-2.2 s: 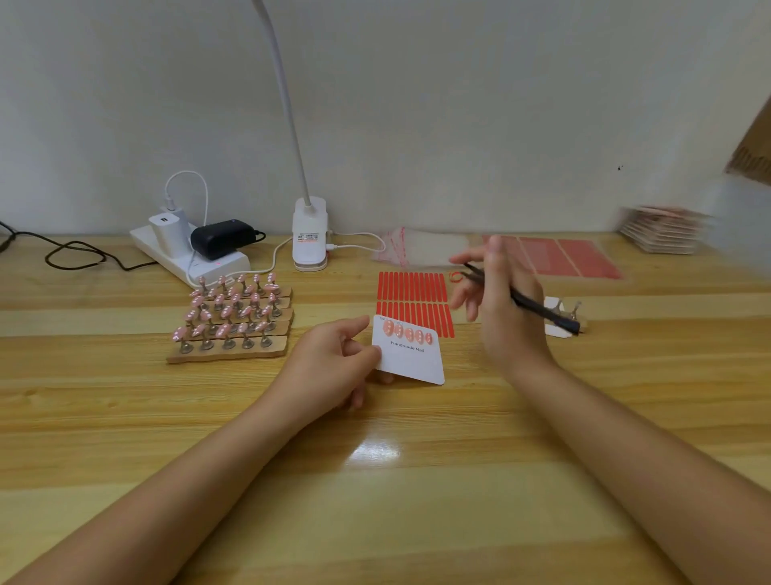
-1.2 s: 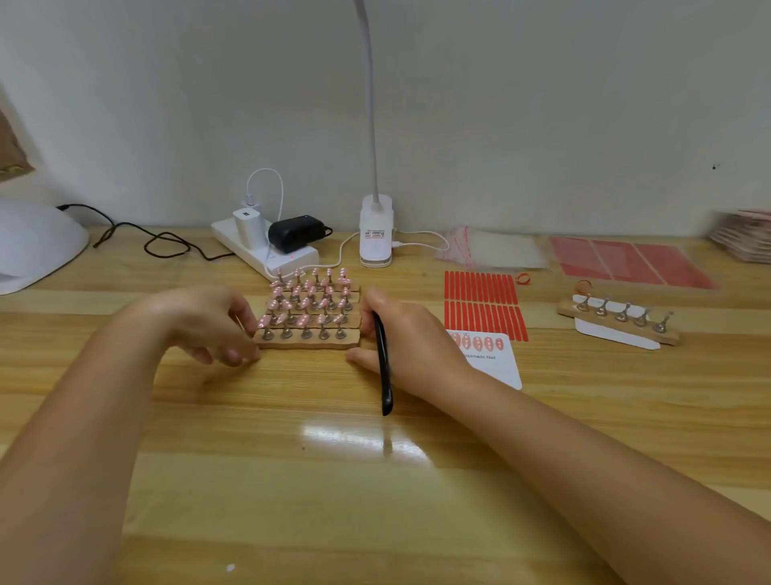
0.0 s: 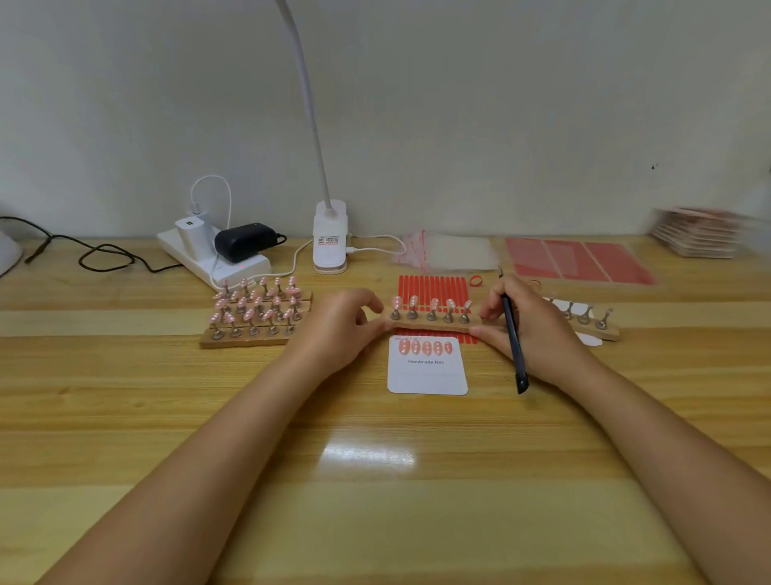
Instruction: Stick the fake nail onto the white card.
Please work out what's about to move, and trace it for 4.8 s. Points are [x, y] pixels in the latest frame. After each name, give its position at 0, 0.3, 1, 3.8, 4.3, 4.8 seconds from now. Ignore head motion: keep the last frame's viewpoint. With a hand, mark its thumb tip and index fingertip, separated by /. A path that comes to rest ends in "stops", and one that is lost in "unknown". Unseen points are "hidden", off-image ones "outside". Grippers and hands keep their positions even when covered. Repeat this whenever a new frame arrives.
black tweezers: [513, 337] [514, 335] [472, 341] [491, 411] [486, 420] [491, 395]
pink patterned fake nail: [396, 302] [396, 307] [395, 307] [401, 372] [402, 373] [405, 379]
left hand: [393, 316]/[384, 301] [398, 315]/[382, 287] [399, 309]/[400, 308] [402, 379]/[403, 356] stops
right hand: [464, 329]/[488, 313] [463, 325]/[484, 306] [403, 323]/[410, 309] [415, 380]/[396, 378] [406, 394]/[396, 393] [412, 388]/[418, 390]

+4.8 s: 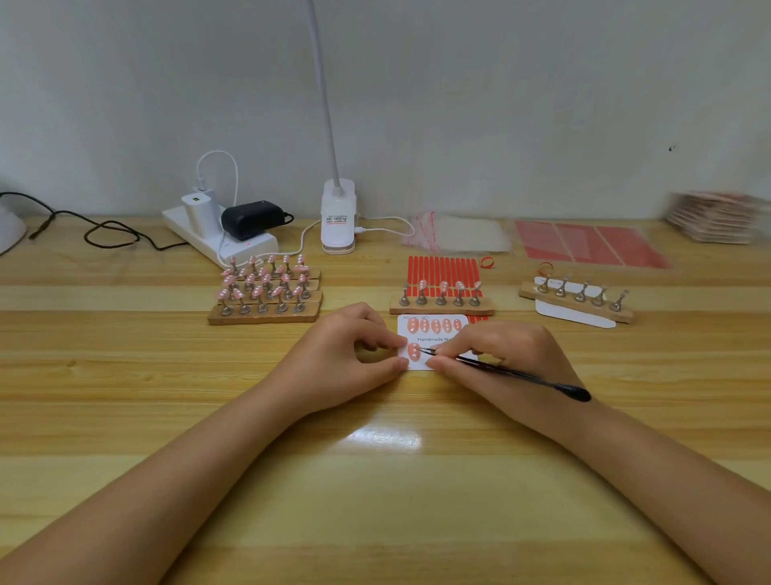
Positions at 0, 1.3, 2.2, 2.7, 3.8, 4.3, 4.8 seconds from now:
black tweezers: [506, 372] [494, 319] [505, 262] [551, 274] [530, 373] stops
pink patterned fake nail: [423, 285] [423, 285] [421, 281] [453, 267] [430, 351] [430, 354] [430, 358]
left hand: [408, 357]/[412, 337] [425, 298]/[429, 296] [429, 297]/[429, 291] [431, 298]/[430, 292] [430, 368]/[437, 340] stops
right hand: [425, 364]/[431, 367] [428, 309]/[427, 309] [433, 263]/[441, 272] [484, 253]/[483, 258] [450, 360]/[449, 363] unknown

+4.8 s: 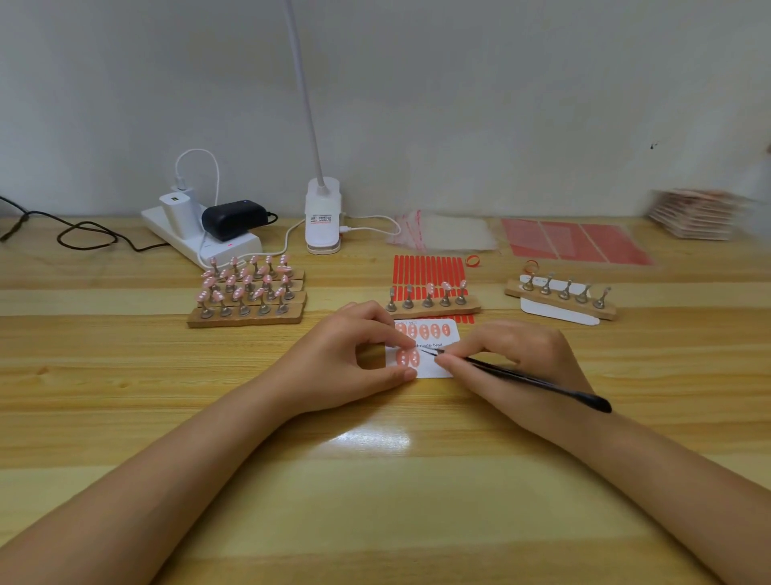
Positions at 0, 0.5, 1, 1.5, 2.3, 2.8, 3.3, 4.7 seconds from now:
black tweezers: [518, 376] [508, 380] [540, 333] [511, 326] [527, 294] [548, 300] [534, 373] [516, 421]
pink patterned fake nail: [430, 287] [430, 287] [430, 287] [430, 287] [433, 279] [446, 271] [429, 340] [425, 358]
left hand: [415, 371]/[421, 339] [413, 289]/[410, 261] [439, 299]/[435, 296] [438, 298]/[434, 299] [439, 298]/[433, 301] [440, 300]/[434, 265] [419, 362]/[423, 337] [420, 366]/[426, 342]
right hand: [437, 361]/[441, 364] [431, 365]/[437, 372] [460, 305]/[464, 306] [447, 305]/[447, 301] [456, 276]/[463, 284] [471, 274]/[479, 281] [453, 351]/[457, 357] [448, 372]/[470, 385]

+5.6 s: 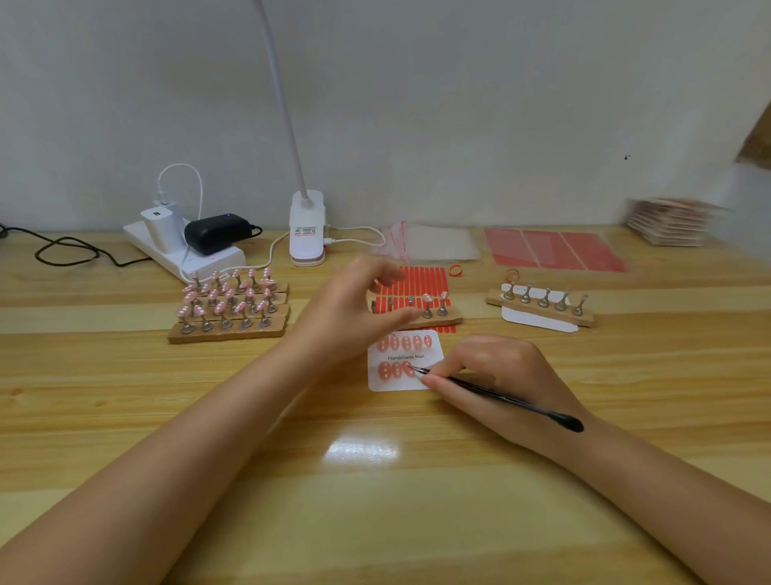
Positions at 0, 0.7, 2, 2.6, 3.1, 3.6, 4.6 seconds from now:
black tweezers: [499, 396] [534, 346] [505, 341] [513, 321] [545, 341] [542, 398] [542, 388]
pink patterned fake nail: [426, 298] [426, 298] [426, 298] [433, 288] [437, 305] [429, 345] [444, 331]
left hand: [419, 311]/[407, 279] [433, 310]/[432, 307] [434, 310]/[434, 310] [435, 312]/[431, 310] [436, 318]/[427, 285] [405, 290]/[411, 300] [454, 333]/[452, 351]
right hand: [423, 376]/[430, 384] [458, 316]/[466, 328] [443, 322]/[444, 319] [451, 299]/[449, 300] [466, 317]/[467, 322] [461, 363]/[462, 363] [455, 337]/[455, 331]

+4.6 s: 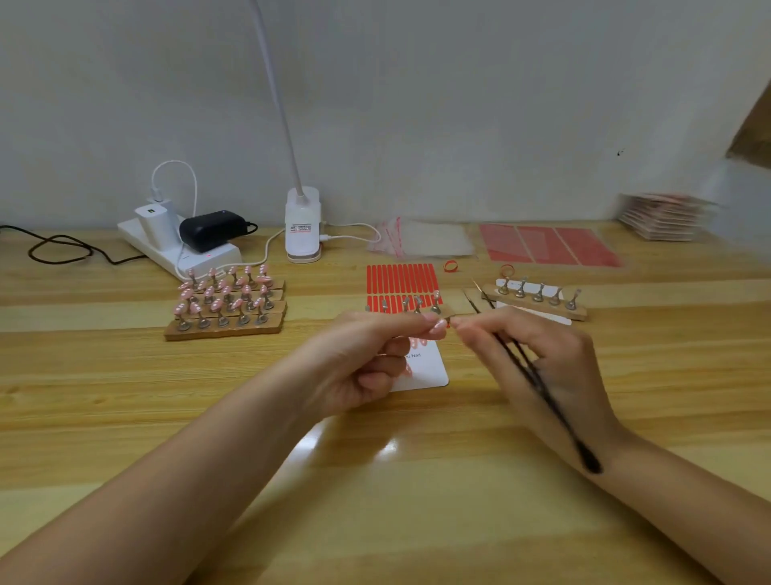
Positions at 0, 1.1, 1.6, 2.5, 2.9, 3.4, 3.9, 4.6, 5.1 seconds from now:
black tweezers: [535, 380] [521, 374] [517, 383] [479, 380] [480, 377] [518, 346] [497, 341] [537, 337] [520, 341]
wooden five-peg nail stand: [406, 314] [406, 314] [406, 314] [406, 314] [406, 314] [406, 314] [422, 324] stops
pink patterned fake nail: [440, 326] [451, 326] [445, 348] [420, 373] stops
left hand: [449, 327]/[448, 345] [451, 322]/[452, 319] [413, 359]/[412, 338] [414, 384]/[420, 354] [415, 385]/[426, 367] [413, 381]/[418, 360] [449, 303]/[421, 292] [441, 311]/[443, 307] [441, 309]/[437, 307]
right hand: [450, 331]/[450, 326] [443, 335]/[468, 328] [438, 357]/[465, 353] [411, 376]/[424, 369] [410, 374]/[423, 366] [444, 315]/[459, 319] [453, 321]/[452, 321] [484, 280]/[453, 288] [463, 325]/[461, 299]

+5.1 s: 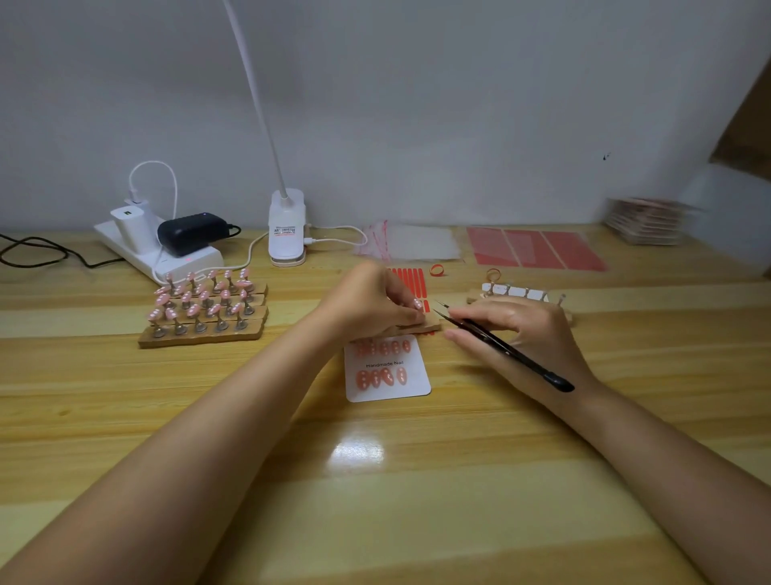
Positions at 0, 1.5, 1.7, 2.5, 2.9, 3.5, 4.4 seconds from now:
black tweezers: [504, 347] [531, 315] [536, 321] [504, 343] [538, 339] [486, 359] [472, 376]
pink patterned fake nail: [418, 304] [440, 285] [436, 290] [397, 326] [401, 314] [416, 333] [417, 369]
left hand: [425, 315]/[422, 312] [437, 324]/[424, 295] [421, 310]/[416, 282] [399, 336]/[397, 325] [407, 315]/[415, 320] [416, 341]/[440, 344] [412, 396]/[410, 357]
right hand: [447, 331]/[445, 305] [471, 283]/[466, 286] [473, 283]/[466, 291] [441, 317]/[425, 327] [509, 274]/[461, 280] [408, 345]/[440, 318] [411, 377]/[425, 361]

